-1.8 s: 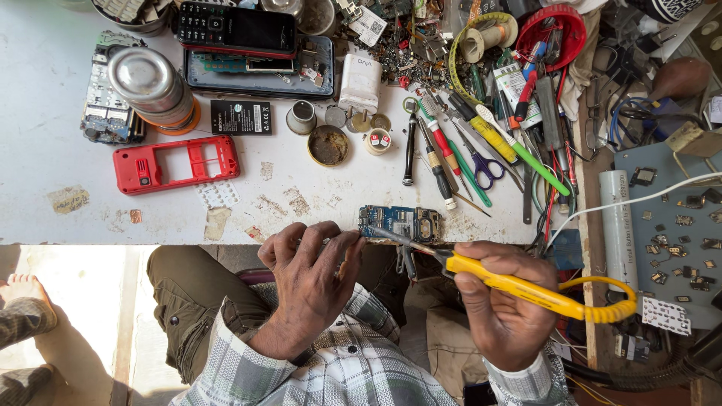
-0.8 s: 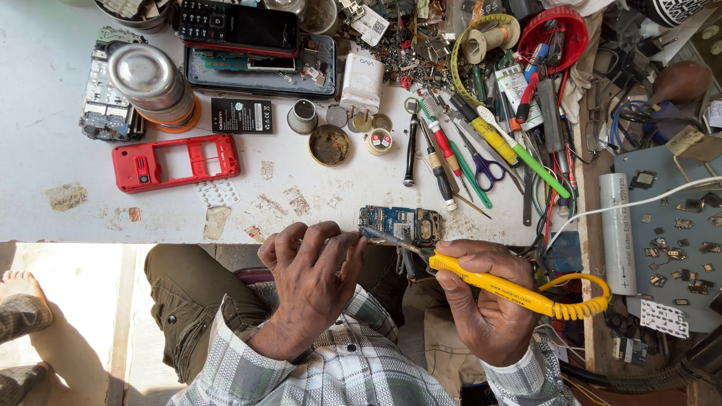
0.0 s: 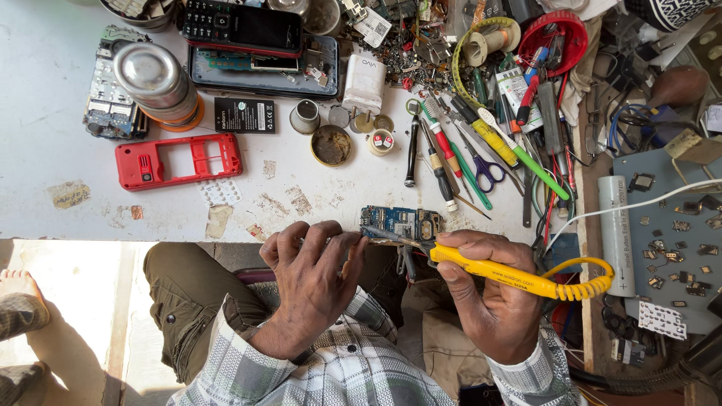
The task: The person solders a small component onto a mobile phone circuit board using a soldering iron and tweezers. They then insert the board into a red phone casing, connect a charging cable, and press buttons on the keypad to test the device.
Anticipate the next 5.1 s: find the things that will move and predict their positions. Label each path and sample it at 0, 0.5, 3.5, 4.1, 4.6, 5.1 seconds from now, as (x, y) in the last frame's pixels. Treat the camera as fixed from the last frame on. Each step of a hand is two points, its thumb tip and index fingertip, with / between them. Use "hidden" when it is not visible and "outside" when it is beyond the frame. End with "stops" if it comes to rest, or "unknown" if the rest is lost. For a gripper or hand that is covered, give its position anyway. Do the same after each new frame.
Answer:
yellow soldering iron: (492, 271) (525, 275) hidden hidden hidden hidden
blue phone circuit board: (400, 223) (400, 223) (400, 223) (407, 283) (413, 290) (350, 229)
grey metal clip: (406, 263) (406, 263) (406, 263) (382, 300) (473, 291) (477, 281)
left hand: (360, 250)/(355, 237) (365, 249)/(361, 235) (367, 321)/(388, 277) (369, 296)/(417, 246) (396, 311)/(440, 254) (378, 252)/(364, 203)
right hand: (447, 267)/(470, 248) (487, 266)/(523, 252) outside (396, 326)/(377, 314) (484, 324)/(468, 311) (419, 338)/(418, 308)

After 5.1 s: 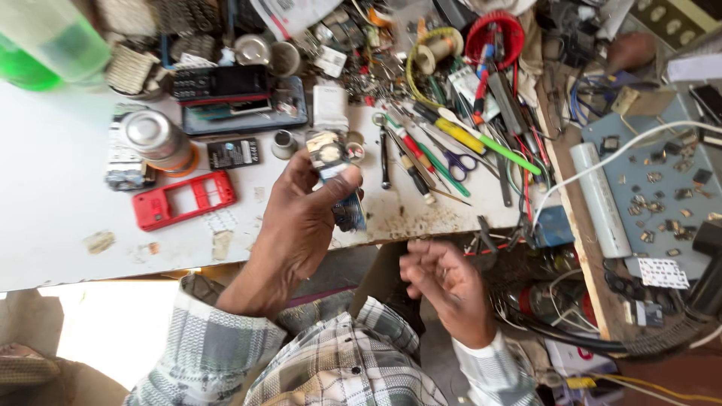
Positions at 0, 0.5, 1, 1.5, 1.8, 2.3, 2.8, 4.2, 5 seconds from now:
blue phone circuit board: (336, 180) (272, 202) (255, 203) (249, 198) (246, 205) (210, 206) (204, 177) (193, 171) (202, 173)
thin wooden stick: (451, 196) (451, 196) (451, 196) (451, 196) (451, 196) (451, 196) (446, 170) (313, 189) (334, 202)
left hand: (353, 178)/(340, 149) (276, 207)/(255, 175) (259, 205)/(240, 173) (251, 200)/(234, 171) (251, 206)/(233, 178) (216, 212)/(169, 183) (210, 182)/(196, 151) (206, 176)/(187, 148) (209, 180)/(194, 153)
right hand: (417, 271)/(414, 249) (332, 226)/(344, 192) (316, 220)/(327, 182) (308, 216)/(313, 181) (314, 219)/(319, 186) (421, 209)/(424, 193) (401, 192)/(409, 178) (272, 195)/(281, 180) (351, 177)/(349, 168)

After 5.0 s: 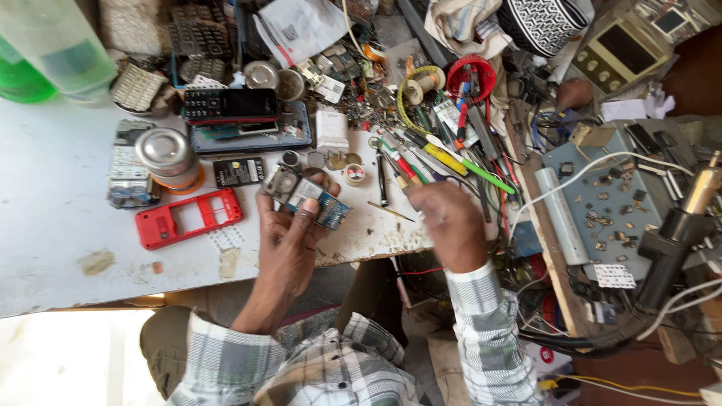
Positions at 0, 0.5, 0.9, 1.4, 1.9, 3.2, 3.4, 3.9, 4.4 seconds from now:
blue phone circuit board: (306, 196) (305, 210) (300, 210) (309, 208) (335, 211) (332, 215) stops
metal tweezers: hidden hidden hidden (459, 171) (438, 215) (423, 213) (423, 216) (421, 221) (424, 226)
left hand: (311, 202)/(292, 179) (312, 214)/(288, 194) (307, 216)/(281, 196) (328, 221)/(292, 194) (350, 223)/(310, 188) (349, 230)/(307, 190) stops
right hand: (420, 200)/(418, 193) (463, 199)/(460, 188) (472, 195)/(473, 181) (486, 187)/(484, 171) (410, 227)/(412, 217) (395, 227)/(396, 219) (395, 228)/(396, 220) (391, 232)/(392, 223) (393, 237)/(397, 226)

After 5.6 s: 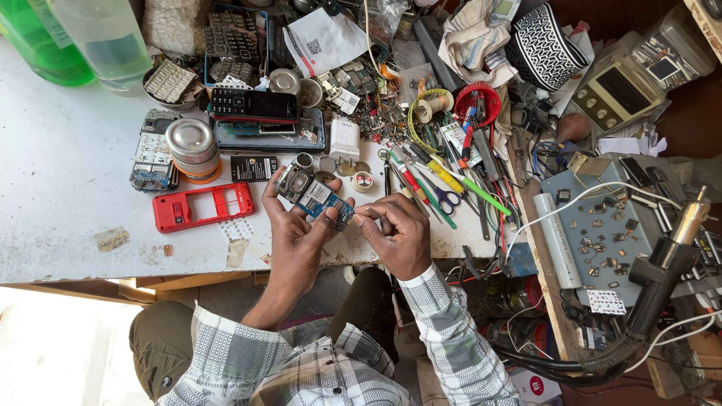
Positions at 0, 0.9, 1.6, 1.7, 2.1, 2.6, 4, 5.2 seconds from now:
blue phone circuit board: (315, 196) (311, 196) (314, 195) (314, 199) (308, 198) (313, 199) (307, 192) (357, 204)
metal tweezers: (386, 210) (394, 207) (381, 202) (374, 204) (381, 204) (380, 202) (432, 202) (442, 190)
left hand: (331, 212)/(284, 169) (327, 211)/(279, 166) (331, 212)/(283, 166) (329, 214)/(282, 169) (323, 215)/(278, 168) (330, 215)/(281, 169) (324, 206)/(293, 171) (324, 215)/(311, 172)
right hand: (358, 218)/(361, 209) (368, 210)/(360, 206) (358, 208)/(355, 212) (356, 211)/(353, 215) (364, 216)/(356, 217) (361, 211)/(359, 215) (445, 219)/(447, 209) (386, 205)/(359, 203)

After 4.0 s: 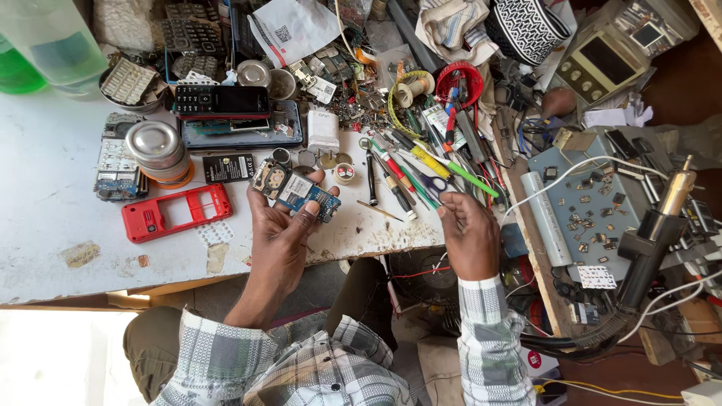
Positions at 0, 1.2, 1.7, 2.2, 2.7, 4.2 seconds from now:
blue phone circuit board: (296, 192) (350, 200) (389, 187) (393, 191) (366, 188) (290, 211)
red phone casing: (177, 212) (177, 212) (217, 206) (254, 235) (316, 206) (280, 210)
metal tweezers: (426, 189) (435, 177) stops
left hand: (315, 206)/(279, 170) (316, 216)/(299, 172) (206, 234)/(207, 220) (216, 229)/(229, 209) (304, 177)/(297, 168) (209, 198)/(260, 164)
right hand: (442, 208)/(443, 197) (380, 199)/(351, 198) (414, 191)/(383, 186) (421, 196)/(386, 185) (395, 194)/(359, 189) (304, 248)/(298, 210)

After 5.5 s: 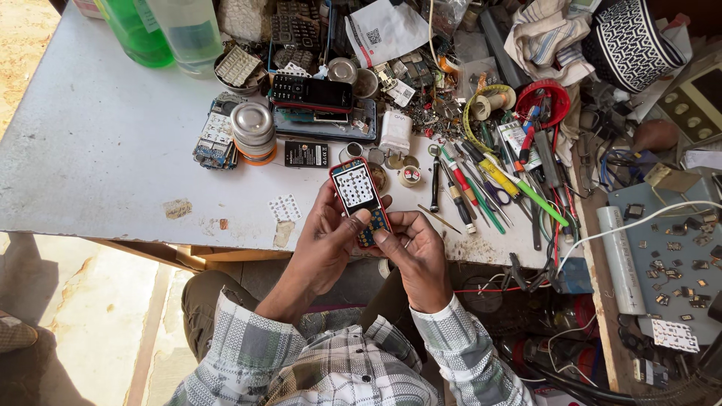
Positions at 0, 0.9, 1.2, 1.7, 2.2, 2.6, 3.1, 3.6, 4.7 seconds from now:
blue phone circuit board: (361, 204) (348, 200) (368, 194) (366, 196) (364, 197) (351, 188) stops
red phone casing: (360, 203) (347, 198) (367, 193) (366, 195) (364, 196) (350, 187) stops
metal tweezers: (491, 201) (498, 206) (494, 179) (436, 161) (432, 170) (454, 183) (425, 182) (423, 191) (423, 184)
white keypad dome sheet: (354, 187) (348, 184) (368, 179) (366, 181) (364, 184) (389, 215) (366, 215) (367, 219) (360, 214)
left hand: (367, 216)/(356, 167) (355, 205)/(345, 157) (372, 200)/(363, 153) (371, 205)/(361, 150) (367, 205)/(357, 150) (353, 191)/(346, 159) (317, 167)/(358, 155) (348, 220)/(347, 150) (334, 198)/(347, 149)
right hand: (383, 232)/(386, 220) (490, 213)/(499, 195) (472, 187)/(488, 171) (416, 164)/(427, 153) (409, 174)/(420, 167) (437, 190)/(443, 179) (408, 186)/(414, 179) (408, 192)/(417, 184) (403, 189)/(410, 180)

